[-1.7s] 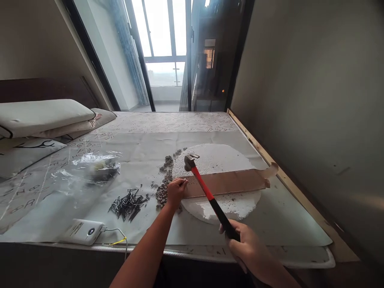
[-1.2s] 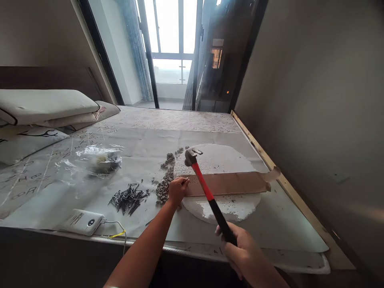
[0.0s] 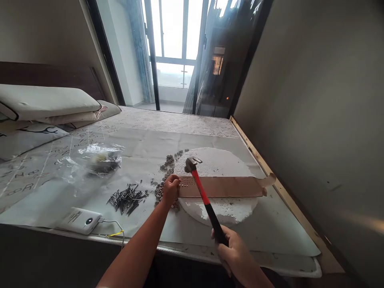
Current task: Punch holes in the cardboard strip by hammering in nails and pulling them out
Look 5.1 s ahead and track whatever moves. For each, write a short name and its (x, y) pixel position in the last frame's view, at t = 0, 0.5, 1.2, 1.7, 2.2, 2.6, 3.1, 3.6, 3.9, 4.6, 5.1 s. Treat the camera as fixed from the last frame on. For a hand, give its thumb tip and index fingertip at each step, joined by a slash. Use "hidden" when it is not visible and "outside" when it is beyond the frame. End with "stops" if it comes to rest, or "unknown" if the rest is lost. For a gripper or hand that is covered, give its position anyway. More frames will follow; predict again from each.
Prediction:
claw hammer with red and black handle: (209, 210) (219, 215) (219, 215) (218, 211) (220, 210) (221, 210) (216, 212) (217, 207) (214, 207) (210, 212) (210, 211)
small steel nail: hidden hidden (158, 196) (189, 181) (190, 181) (190, 181) (190, 182) stops
left hand: (178, 182)/(179, 180) (154, 211)/(154, 211) (161, 196)/(161, 194) (190, 180)/(190, 184) (192, 181)/(192, 183) (191, 181)/(192, 183) (191, 181)/(192, 184) (191, 182)/(192, 185) stops
right hand: (218, 248)/(213, 241) (222, 240)/(219, 232) (221, 239)/(218, 230) (221, 237)/(221, 232) (219, 227)/(221, 229) (221, 234)/(222, 235) (218, 235)/(223, 238) (222, 236)/(223, 244) (222, 243)/(223, 249) (217, 245)/(222, 254) (215, 250)/(219, 255)

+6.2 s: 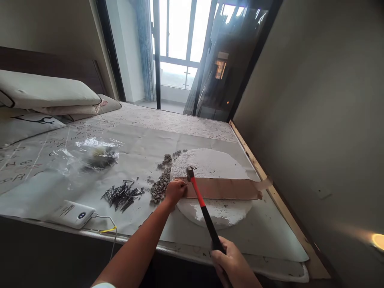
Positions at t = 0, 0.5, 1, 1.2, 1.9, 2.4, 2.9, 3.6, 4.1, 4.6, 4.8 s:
claw hammer with red and black handle: (206, 214) (205, 213) (208, 210) (213, 210) (214, 212) (214, 206) (210, 199) (215, 201) (219, 201) (219, 202) (211, 207)
small steel nail: hidden hidden hidden hidden hidden (161, 198) (180, 185) (189, 181) stops
left hand: (186, 186)/(188, 188) (179, 181)/(180, 182) (170, 179)/(172, 178) (158, 186)/(160, 186) unknown
right hand: (212, 252)/(212, 255) (209, 251)/(211, 255) (210, 248)/(211, 248) (213, 243)/(214, 243) (214, 240)/(214, 237) (214, 232)/(213, 232) (209, 224)/(210, 222) (215, 228)/(216, 227) (220, 229)/(221, 230) (221, 238)/(224, 242) (217, 246)/(219, 249)

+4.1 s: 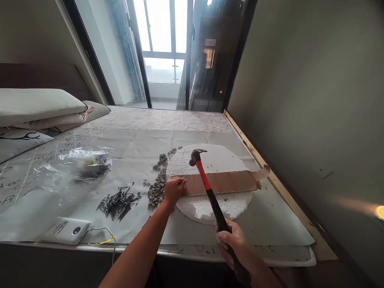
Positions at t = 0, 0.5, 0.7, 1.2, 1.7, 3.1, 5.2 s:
claw hammer with red and black handle: (214, 202) (213, 203) (205, 209) (205, 213) (210, 211) (204, 214) (207, 213)
left hand: (186, 180)/(187, 184) (186, 181)/(186, 185) (186, 182)/(187, 184) (186, 183)/(186, 185) (186, 183)/(187, 186) (186, 183)/(186, 186) (161, 183)/(164, 182)
right hand: (216, 233)/(218, 233) (217, 244)/(221, 247) (214, 253)/(217, 256) (214, 255)/(217, 257) (214, 260)/(220, 262) (211, 260)/(214, 262) (217, 261)/(216, 262)

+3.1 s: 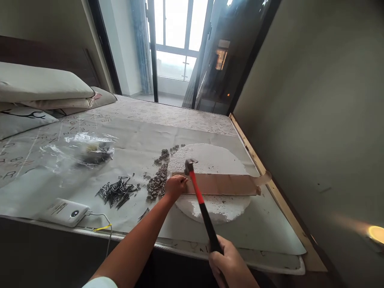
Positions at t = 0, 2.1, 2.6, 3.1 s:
claw hammer with red and black handle: (205, 211) (207, 211) (212, 220) (218, 215)
left hand: (187, 180)/(187, 182) (163, 176)/(167, 176) unknown
right hand: (209, 256)/(211, 258) (214, 258)/(212, 258) (213, 254)/(216, 256) (220, 249)/(220, 249)

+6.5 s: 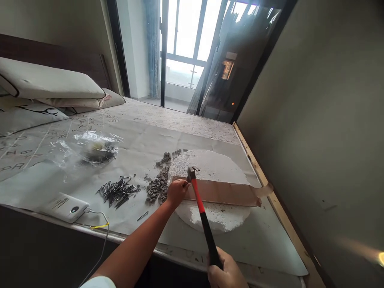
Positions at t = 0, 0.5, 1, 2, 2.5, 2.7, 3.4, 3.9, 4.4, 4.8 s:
claw hammer with red and black handle: hidden hidden (208, 218) (212, 224) (221, 219) (221, 216) (220, 217) (219, 214) (210, 218) (209, 220)
small steel nail: (143, 216) (143, 216) (143, 216) (172, 194) (187, 183) (195, 183) (194, 183) stops

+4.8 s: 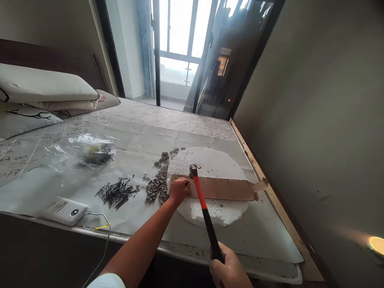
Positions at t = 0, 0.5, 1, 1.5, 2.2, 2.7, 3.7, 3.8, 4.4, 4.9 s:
claw hammer with red and black handle: (206, 216) (211, 214) (206, 217) (205, 216) (203, 219) (203, 219) (217, 185) (217, 185) (213, 181) (213, 181)
left hand: (190, 183)/(192, 185) (190, 184)/(191, 186) (190, 184)/(191, 186) (190, 184)/(191, 186) (190, 185)/(191, 187) (183, 181)/(184, 180) (164, 187)/(167, 183) (165, 188)/(168, 183) (170, 188)/(173, 180) (169, 187)/(171, 180)
right hand: (210, 263)/(213, 264) (208, 263)/(212, 263) (207, 265)/(211, 266) (205, 263)/(210, 264) (207, 265)/(209, 266) (206, 262)/(206, 263) (220, 203)/(222, 204) (220, 203)/(224, 204) (186, 190)/(189, 186) (184, 190)/(185, 186)

